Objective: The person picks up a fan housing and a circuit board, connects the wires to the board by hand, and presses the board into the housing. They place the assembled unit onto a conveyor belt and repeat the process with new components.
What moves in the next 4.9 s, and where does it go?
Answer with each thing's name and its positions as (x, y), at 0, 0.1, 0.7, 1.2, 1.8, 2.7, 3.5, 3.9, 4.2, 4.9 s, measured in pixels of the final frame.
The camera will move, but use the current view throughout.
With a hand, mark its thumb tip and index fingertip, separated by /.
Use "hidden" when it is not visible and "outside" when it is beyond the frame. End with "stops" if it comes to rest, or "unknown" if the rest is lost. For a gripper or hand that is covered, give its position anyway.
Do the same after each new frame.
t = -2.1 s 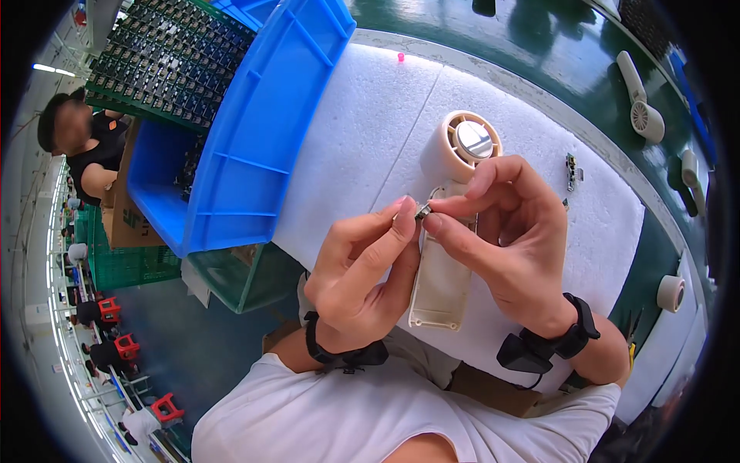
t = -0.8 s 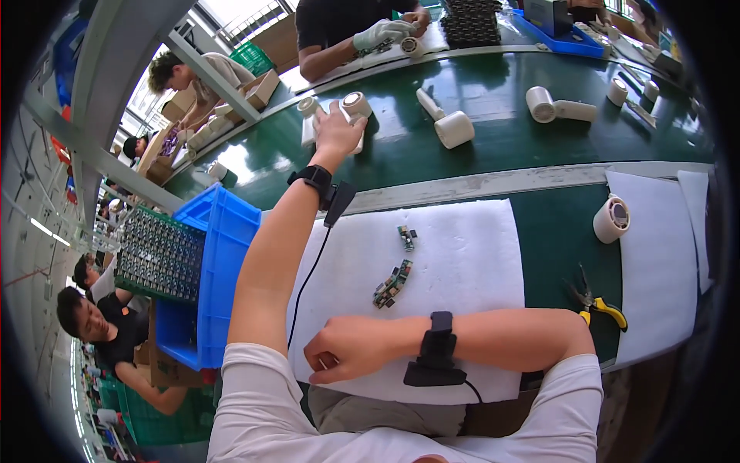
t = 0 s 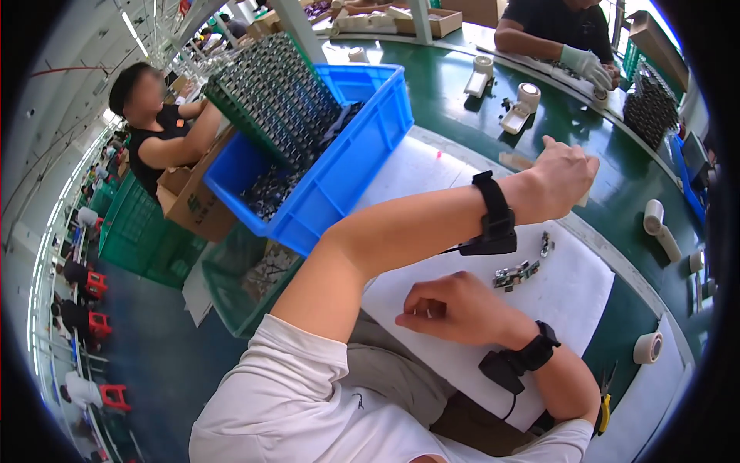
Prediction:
cream fan housing: (543, 174) (527, 184) (506, 220) (493, 218) (449, 254) stops
small green circuit board: hidden hidden hidden hidden hidden (550, 222) (402, 222) (418, 258) (416, 253) (415, 261)
small green circuit board: hidden hidden hidden hidden hidden (535, 247) (406, 234) (404, 226) stops
left hand: (558, 195)/(571, 173) (546, 195)/(561, 172) (488, 235)/(491, 201) (455, 245)/(451, 234) (411, 254)/(406, 247) (525, 247)/(542, 221) (399, 230)/(398, 210) (412, 260)/(420, 239) (408, 258)/(417, 237) (403, 265)/(415, 248)
right hand: (403, 326)/(415, 319) (404, 328)/(415, 322) (401, 344)/(416, 339) (427, 279)/(440, 286) (427, 267)/(429, 254) (429, 273)/(424, 261) (439, 263)/(435, 254) (439, 261)/(438, 252) (439, 263)/(438, 254) (432, 267)/(435, 257)

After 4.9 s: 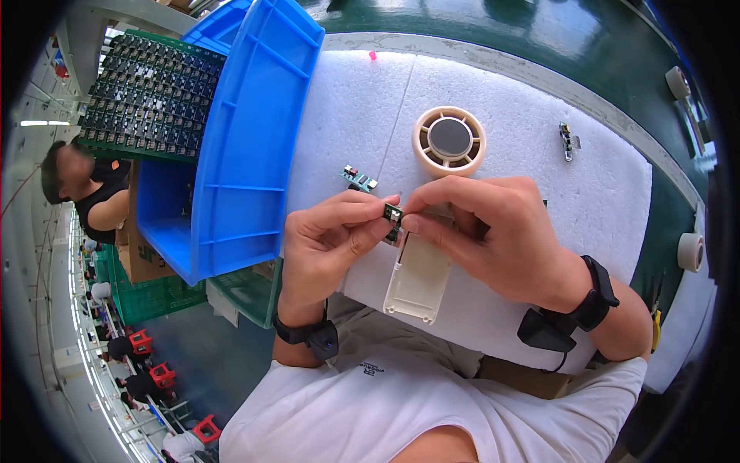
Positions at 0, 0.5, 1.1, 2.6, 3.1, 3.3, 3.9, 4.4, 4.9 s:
cream fan housing: (434, 208) (434, 208) (434, 208) (434, 208) (434, 208) (434, 208) (427, 132) (413, 8) outside
small green circuit board: (392, 222) (394, 219) (389, 211) (403, 217) (407, 217) (409, 210) (405, 132) hidden hidden
left hand: (379, 229)/(385, 203) (383, 228)/(389, 200) (380, 216)/(384, 185) (388, 227)/(392, 206) (389, 232)/(395, 211) (390, 229)/(396, 208) (422, 172)/(404, 109) (453, 1)/outside outside
right hand: (418, 224)/(417, 209) (418, 221)/(416, 207) (421, 252)/(413, 245) (432, 224)/(425, 215) (424, 227)/(418, 217) (423, 221)/(420, 213) (439, 200)/(434, 179) (415, 217)/(433, 216) (376, 252)/(404, 249)

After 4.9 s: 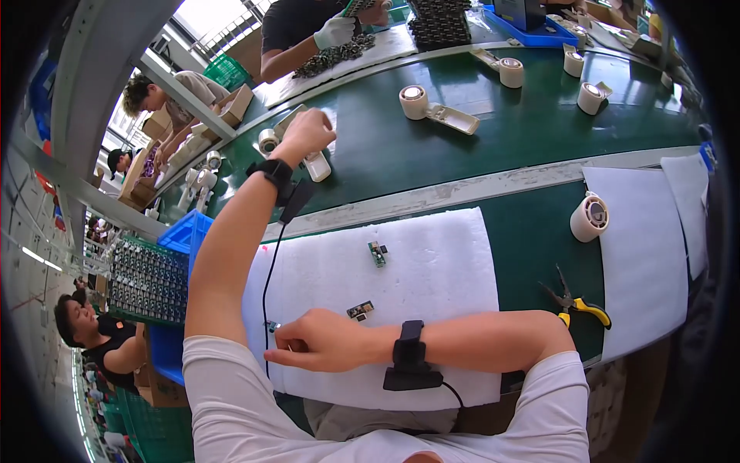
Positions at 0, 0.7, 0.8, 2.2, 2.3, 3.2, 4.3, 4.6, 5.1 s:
cream fan housing: (312, 156) (289, 147) stops
cream fan housing: (435, 111) (391, 116) (380, 125) (293, 308) stops
small green circuit board: (361, 310) (361, 310) (361, 310) (310, 296) (268, 309) (294, 339) (284, 330) (288, 336) (287, 324)
left hand: (332, 137)/(325, 131) (373, 113)/(363, 95) (364, 117)/(355, 98) (303, 301)/(311, 286) (261, 307)/(268, 292) (314, 342)/(295, 323) (300, 328)/(284, 315) (305, 338)/(294, 322) (291, 330)/(283, 307)
right hand: (268, 357)/(297, 356) (281, 364)/(298, 357) (280, 366)/(301, 359) (305, 421)/(335, 404) (302, 409)/(326, 398) (314, 315)/(307, 306) (311, 317)/(310, 309) (312, 314)/(308, 306) (307, 319)/(305, 313)

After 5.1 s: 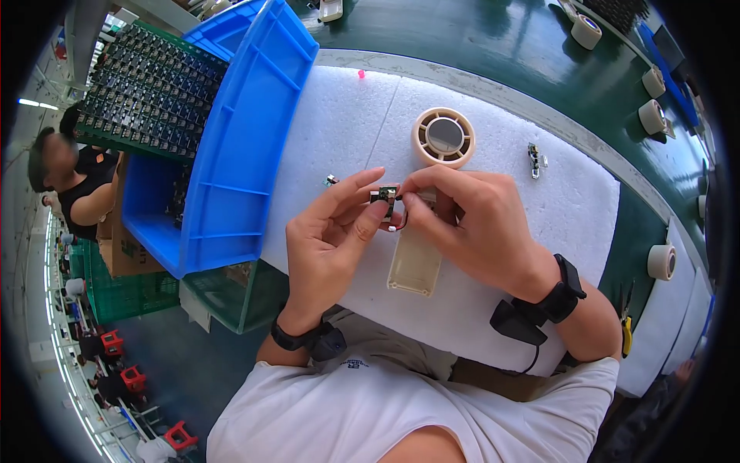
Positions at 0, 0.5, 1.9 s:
left hand: (381, 208)/(379, 168) (373, 214)/(378, 181) (370, 224)/(377, 186)
right hand: (415, 202)/(413, 190) (412, 207)/(410, 195) (412, 238)/(395, 229)

